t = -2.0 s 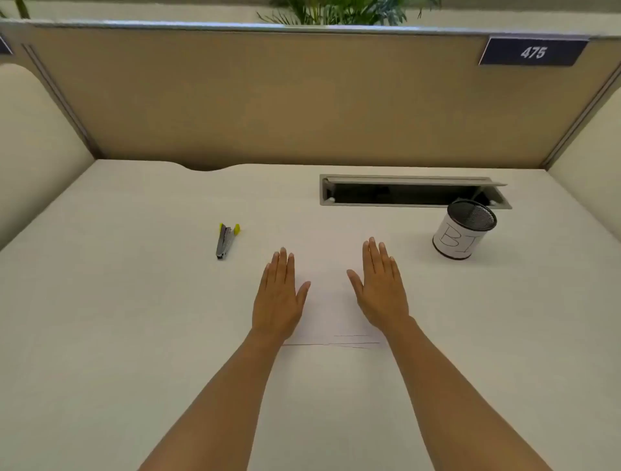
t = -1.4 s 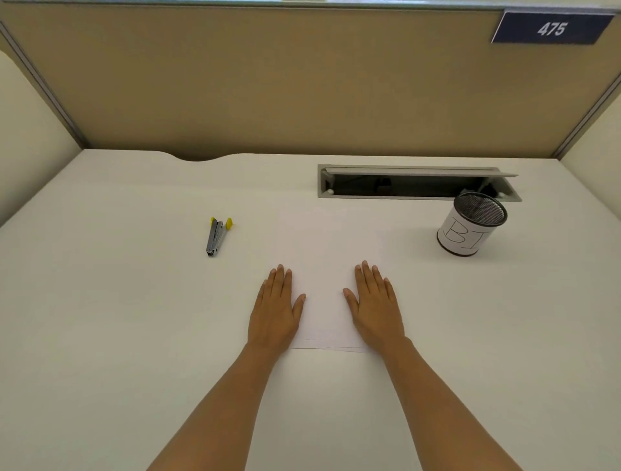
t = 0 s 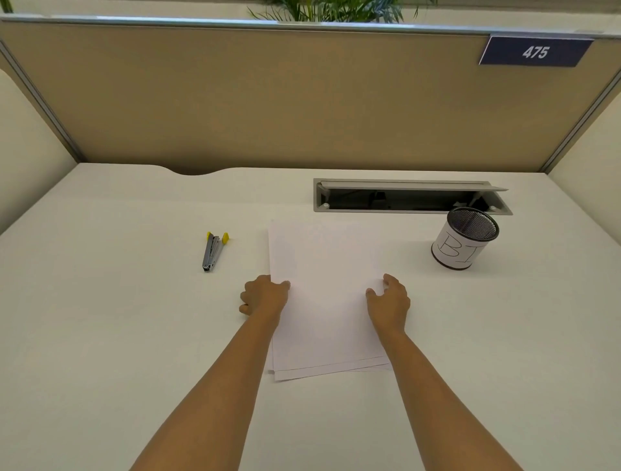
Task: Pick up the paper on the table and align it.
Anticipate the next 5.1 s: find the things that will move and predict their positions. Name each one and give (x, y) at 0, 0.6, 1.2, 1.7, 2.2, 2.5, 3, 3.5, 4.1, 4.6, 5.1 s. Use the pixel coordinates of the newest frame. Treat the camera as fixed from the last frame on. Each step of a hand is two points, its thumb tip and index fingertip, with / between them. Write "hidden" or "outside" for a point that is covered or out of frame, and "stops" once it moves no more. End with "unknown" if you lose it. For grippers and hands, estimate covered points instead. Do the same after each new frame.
stack of white paper: (327, 294) (327, 289) (329, 287) (336, 219) (340, 219) (339, 225) (299, 176) (320, 235) (338, 230) (339, 231) (339, 235)
left hand: (286, 281)/(276, 284) (279, 281)/(276, 269) (282, 275)/(277, 254) (298, 226)/(285, 205) (299, 209)/(292, 199) (303, 224)/(297, 213) (268, 206)/(265, 196) (258, 233)/(249, 224) (258, 257)/(257, 241) (257, 243)/(262, 235) (259, 249)/(266, 243)
right hand: (371, 290)/(386, 277) (374, 274)/(391, 271) (369, 269)/(374, 254) (378, 222)/(390, 200) (375, 223)/(383, 211) (367, 239)/(375, 221) (386, 232)/(391, 221) (374, 249)/(379, 234) (393, 243)/(400, 231) (393, 251)/(400, 236) (396, 259)/(400, 245)

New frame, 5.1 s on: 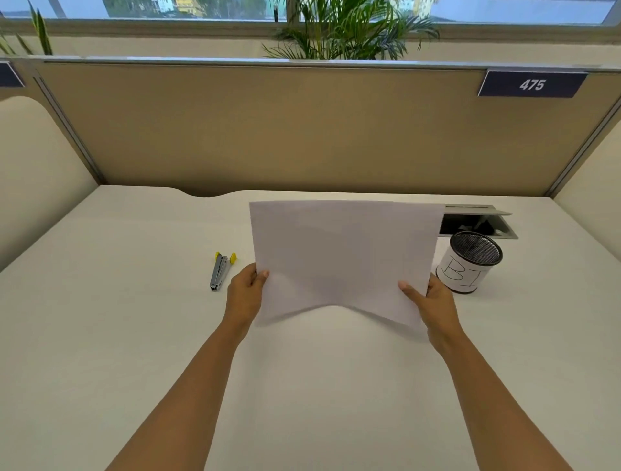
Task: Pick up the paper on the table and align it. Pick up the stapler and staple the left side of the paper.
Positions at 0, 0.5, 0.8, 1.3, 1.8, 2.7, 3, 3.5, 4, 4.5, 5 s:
stack of white paper: (343, 257) (343, 271) (346, 257) (346, 263) (328, 251) (270, 182) (262, 180) (259, 186) (297, 179) (339, 185) (363, 201)
grey and yellow stapler: (221, 271) (221, 271) (221, 271) (221, 271) (221, 271) (221, 271) (221, 271) (227, 261) (253, 269) (288, 279) (297, 301)
left hand: (265, 270)/(272, 264) (264, 271)/(274, 268) (264, 267)/(274, 259) (269, 285)/(277, 277) (254, 282)/(259, 275) (210, 224)/(212, 221) (204, 219)/(207, 216) (204, 222)/(207, 219) (236, 217)/(240, 213) (270, 224)/(273, 219) (286, 241)/(287, 234)
right hand: (399, 282)/(403, 268) (406, 278)/(410, 265) (409, 272)/(414, 257) (399, 294)/(406, 279) (396, 269)/(403, 258) (276, 256)/(284, 257) (217, 257)/(238, 253) (224, 265)/(237, 258) (257, 272)/(250, 260) (293, 267)/(279, 264) (304, 268)/(286, 281)

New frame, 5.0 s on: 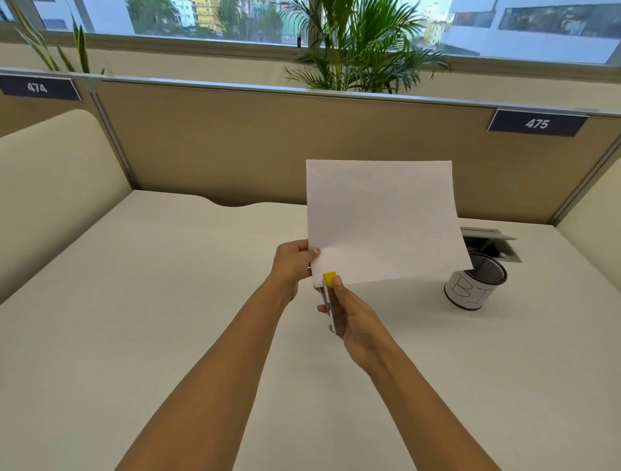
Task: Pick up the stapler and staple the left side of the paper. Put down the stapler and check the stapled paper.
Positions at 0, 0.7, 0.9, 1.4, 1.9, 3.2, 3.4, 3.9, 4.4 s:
stack of white paper: (385, 220) (389, 222) (390, 222) (391, 221) (387, 222) (361, 233) (358, 228) (346, 231) (360, 232)
grey and yellow stapler: (332, 302) (333, 305) (333, 304) (331, 303) (327, 305) (357, 333) (366, 339) stops
left hand: (316, 251)/(315, 245) (321, 253)/(321, 247) (320, 252)/(320, 246) (320, 251)/(320, 245) (318, 253)/(321, 247) (293, 224)/(297, 221) (289, 217)/(294, 213) (284, 201)/(293, 199) (280, 165)/(279, 162)
right hand: (334, 276)/(315, 286) (329, 276)/(315, 288) (329, 276)/(315, 285) (326, 276)/(317, 285) (322, 278)/(314, 285) (348, 328)/(360, 317) (345, 339)/(371, 312) (392, 212)/(412, 181) (413, 224)/(409, 221)

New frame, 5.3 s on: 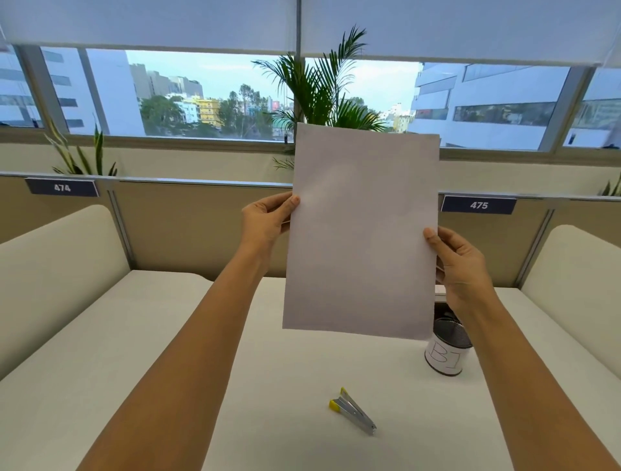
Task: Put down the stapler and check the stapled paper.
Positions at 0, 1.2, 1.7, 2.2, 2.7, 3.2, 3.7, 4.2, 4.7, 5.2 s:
stack of white paper: (362, 231) (365, 224) (330, 237) (327, 236) (334, 234) (338, 239) (337, 227) (344, 230) (300, 230) (274, 271)
left hand: (299, 199)/(297, 193) (314, 170)/(306, 164) (320, 189)/(333, 182) (274, 179)/(281, 166) (274, 180)/(281, 170) (278, 178)/(281, 167) (278, 184)/(280, 175) (277, 192)/(262, 175) (297, 227)/(306, 231) (242, 227)/(248, 222)
right hand: (429, 228)/(426, 225) (411, 197)/(417, 191) (322, 232)/(327, 205) (398, 213)/(404, 200) (397, 206)/(408, 195) (405, 210)/(409, 198) (402, 207)/(405, 196) (397, 219)/(401, 209) (302, 256)/(303, 235) (307, 267)/(321, 270)

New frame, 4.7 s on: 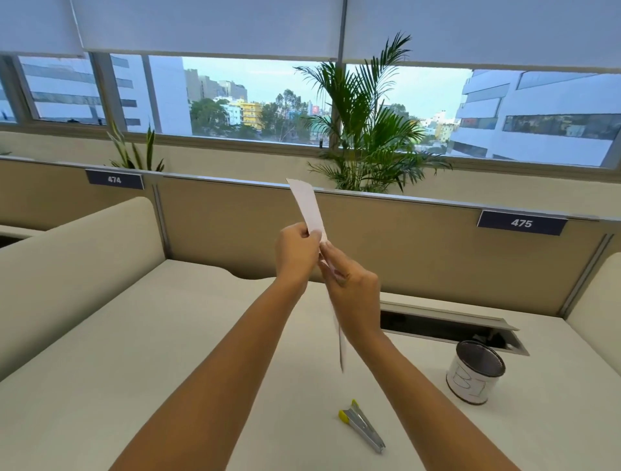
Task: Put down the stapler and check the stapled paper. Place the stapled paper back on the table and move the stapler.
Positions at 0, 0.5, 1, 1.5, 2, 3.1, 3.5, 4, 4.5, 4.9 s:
stack of white paper: (320, 235) (293, 273) (266, 299) (250, 308) stops
grey and yellow stapler: (362, 426) (362, 426) (362, 426) (362, 426) (362, 426) (362, 426) (362, 426) (362, 426) (345, 412) (287, 364)
left hand: (318, 232)/(326, 236) (266, 228)/(272, 223) (229, 288)/(233, 277) (215, 306)/(219, 300) (214, 303)/(217, 298) (214, 303)/(214, 300) (214, 315)/(218, 309) (219, 359)/(221, 346) (213, 371)/(217, 357) (215, 370)/(218, 355)
right hand: (319, 261)/(323, 240) (326, 272)/(341, 277) (297, 310)/(305, 307) (283, 312)/(287, 309) (280, 310)/(285, 305) (282, 316)/(289, 308) (299, 316)/(299, 309) (337, 405)/(349, 390) (328, 403)/(339, 392) (277, 355)/(293, 354)

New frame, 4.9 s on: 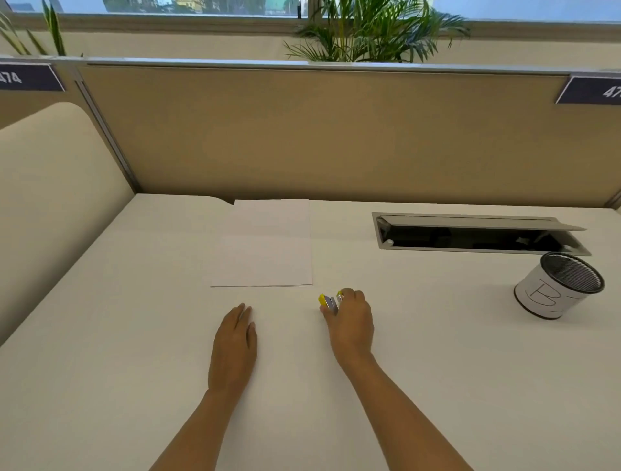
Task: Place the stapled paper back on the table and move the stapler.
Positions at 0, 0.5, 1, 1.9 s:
left hand: (249, 327)/(246, 308) (249, 326)/(246, 307) (249, 326)/(247, 306) (259, 313)/(257, 318)
right hand: (325, 301)/(342, 295) (321, 292)/(338, 296) (318, 303)/(341, 298) (372, 321)/(369, 310)

